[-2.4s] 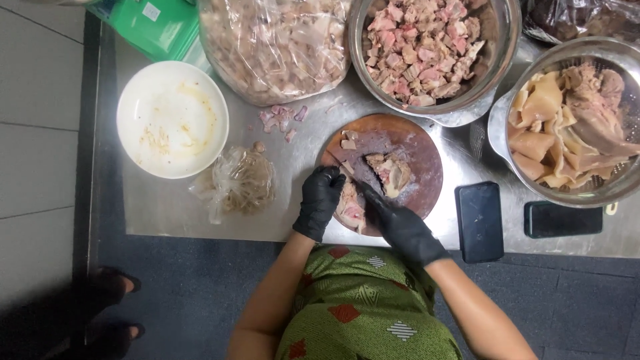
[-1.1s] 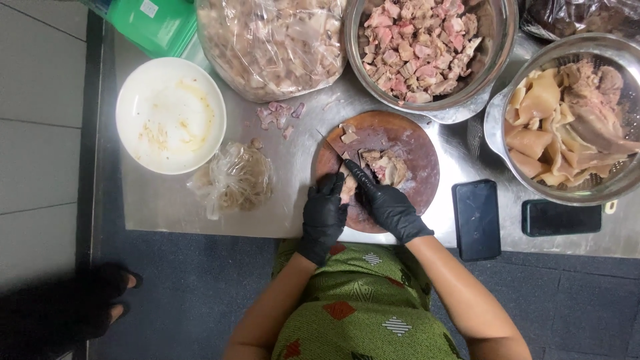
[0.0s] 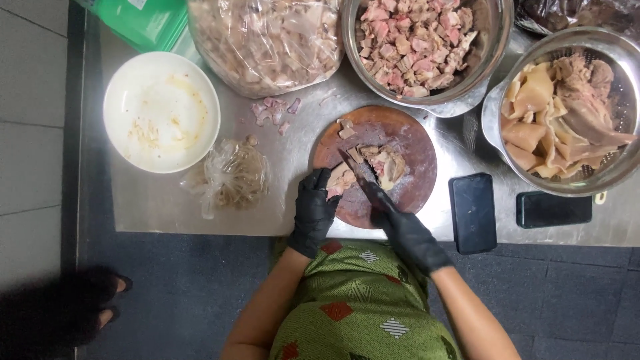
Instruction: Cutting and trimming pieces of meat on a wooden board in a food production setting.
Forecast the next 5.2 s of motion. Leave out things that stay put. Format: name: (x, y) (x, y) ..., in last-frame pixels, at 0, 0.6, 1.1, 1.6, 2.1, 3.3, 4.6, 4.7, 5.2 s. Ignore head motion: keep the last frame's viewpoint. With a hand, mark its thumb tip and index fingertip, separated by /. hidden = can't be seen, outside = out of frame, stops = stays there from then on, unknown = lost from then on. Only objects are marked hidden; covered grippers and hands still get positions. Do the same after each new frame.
black-handled kitchen knife: (364, 183) (344, 165) (366, 191) (335, 167) (365, 188) (361, 203) (378, 185) (367, 194) (373, 189)
pinkish cooked meat piece: (340, 180) (339, 181) (336, 181) (331, 187) (333, 179) (330, 183) (328, 189) (332, 186) hidden
left hand: (340, 193)/(329, 169) (337, 198)/(332, 172) (340, 190)/(325, 167) (340, 194)/(328, 170) (341, 185)/(327, 166) (336, 186)/(326, 171) (337, 188)/(321, 167) (339, 179)/(331, 154) (341, 169)/(331, 163)
right hand: (375, 226)/(373, 201) (359, 213)/(353, 179) (380, 232)/(380, 238) (338, 209)/(340, 174) (379, 242)/(378, 217) (376, 251)/(375, 248) (382, 230)/(383, 221) (380, 243)/(379, 235) (378, 241)/(378, 221)

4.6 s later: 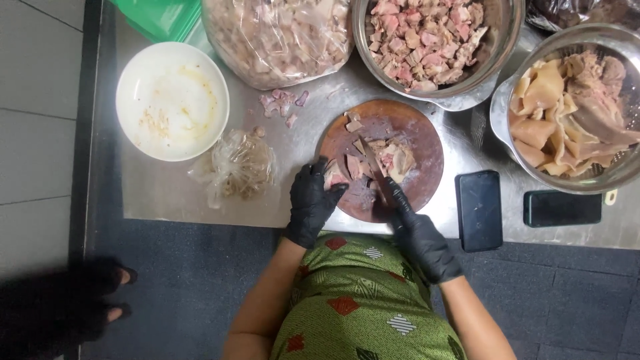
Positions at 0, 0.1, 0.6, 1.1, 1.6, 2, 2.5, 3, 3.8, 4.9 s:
black-handled kitchen knife: (383, 180) (372, 189) (377, 184) (369, 189) (357, 157) (414, 168) (424, 151) (413, 149) (426, 143) (349, 189)
pinkish cooked meat piece: (334, 176) (338, 173) hidden hidden hidden (356, 185) (356, 185) (356, 185) (356, 185) (338, 171)
large fatty meat chunk: (397, 159) (397, 159) (397, 159) (397, 159) (397, 159) (404, 155) (407, 147) stops
handful of chopped meat: (364, 164) (372, 162) (372, 162) (372, 162) (372, 162) (379, 173) (391, 165) (467, 54) hidden hidden
left hand: (342, 182)/(327, 160) (345, 173)/(337, 148) (346, 163)/(337, 157) (348, 160)/(347, 155) (347, 161)/(347, 158) (373, 150)/(364, 122) (396, 166)/(392, 159) (456, 65)/(447, 39) (390, 153)/(394, 145) (340, 182)/(335, 167)
right hand: (386, 225)/(387, 216) (383, 239)/(382, 230) (382, 236)/(382, 216) (378, 232)/(381, 222) (357, 198)/(357, 162) (406, 207)/(412, 172) (421, 193)/(425, 170) (407, 195)/(412, 181) (427, 181)/(422, 175) (390, 212)/(369, 196)

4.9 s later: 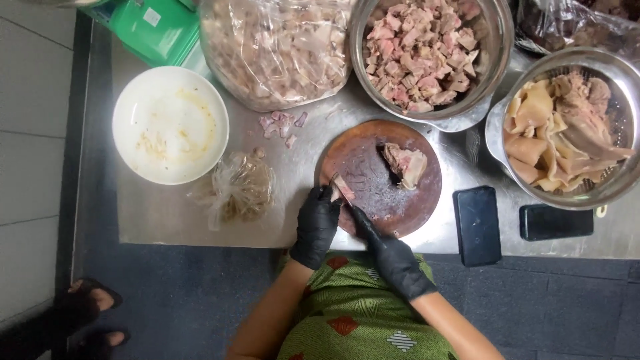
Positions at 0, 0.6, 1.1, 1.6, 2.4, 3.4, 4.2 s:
black-handled kitchen knife: (349, 205) (373, 205) (386, 206) (380, 205) (387, 186) (375, 184) (434, 207)
pinkish cooked meat piece: (338, 190) (331, 189) hidden hidden (327, 195) hidden (348, 207)
pink meat strip: (345, 188) (366, 189) (372, 193) (371, 192) (367, 185) (374, 183) (410, 93)
left hand: (339, 198)/(334, 184) (340, 194)/(333, 187) (366, 185)/(366, 174) (364, 186)/(367, 180) (333, 201)/(311, 179) (375, 199)/(363, 193) (418, 117)/(406, 78)
right hand: (390, 227)/(368, 212) (382, 241)/(376, 207) (399, 251)/(395, 246) (384, 259)/(386, 222) (395, 237)/(390, 211) (389, 236)/(387, 203) (429, 242)/(441, 214)

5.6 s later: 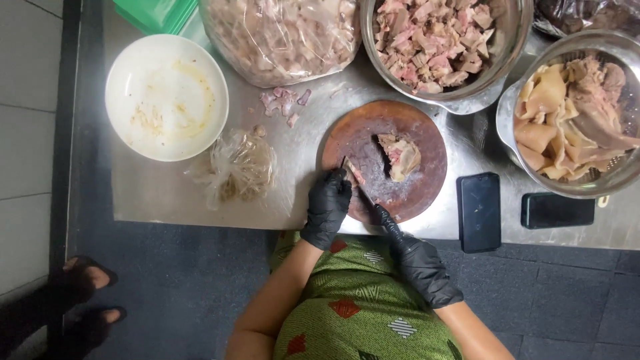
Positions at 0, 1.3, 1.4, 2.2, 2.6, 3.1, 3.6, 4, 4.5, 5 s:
black-handled kitchen knife: (369, 198) (364, 193) (358, 201) (358, 198) (337, 171) (376, 197) (357, 202) (338, 173) (372, 188) (353, 186)
pinkish cooked meat piece: (347, 175) (338, 177) (340, 183) (339, 175) (336, 186) (342, 177) (340, 176) (319, 164) (343, 166) (332, 166)
left hand: (345, 181)/(347, 170) (336, 176)/(330, 173) (334, 174)/(328, 169) (341, 185)/(340, 174) (335, 188)/(333, 178) (345, 179)/(339, 165) (336, 177)/(336, 176) (324, 175)/(318, 166) (345, 169)/(337, 171) (334, 170)/(329, 166)
right hand: (391, 240)/(393, 253) (382, 245)/(380, 221) (378, 242)/(376, 230) (373, 237)/(374, 217) (354, 216)/(344, 174) (392, 250)/(387, 240) (374, 243)/(373, 215) (357, 220)/(351, 187) (386, 236)/(383, 212) (373, 230)/(369, 204)

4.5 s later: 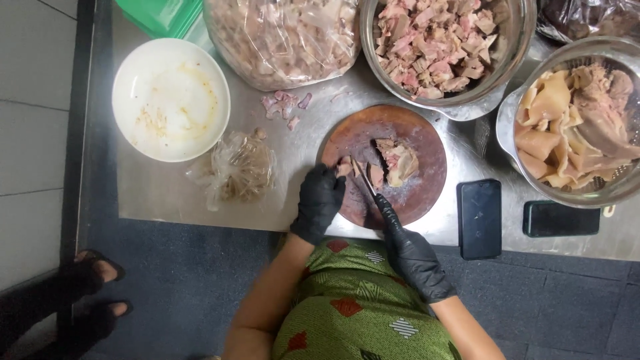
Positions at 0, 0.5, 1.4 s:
black-handled kitchen knife: (372, 192) (354, 189) (344, 164)
left hand: (345, 173)/(338, 174) (334, 174)/(330, 169) (343, 170)/(338, 158)
right hand: (385, 241)/(383, 217) (372, 234)/(369, 208) (354, 213)/(350, 176)

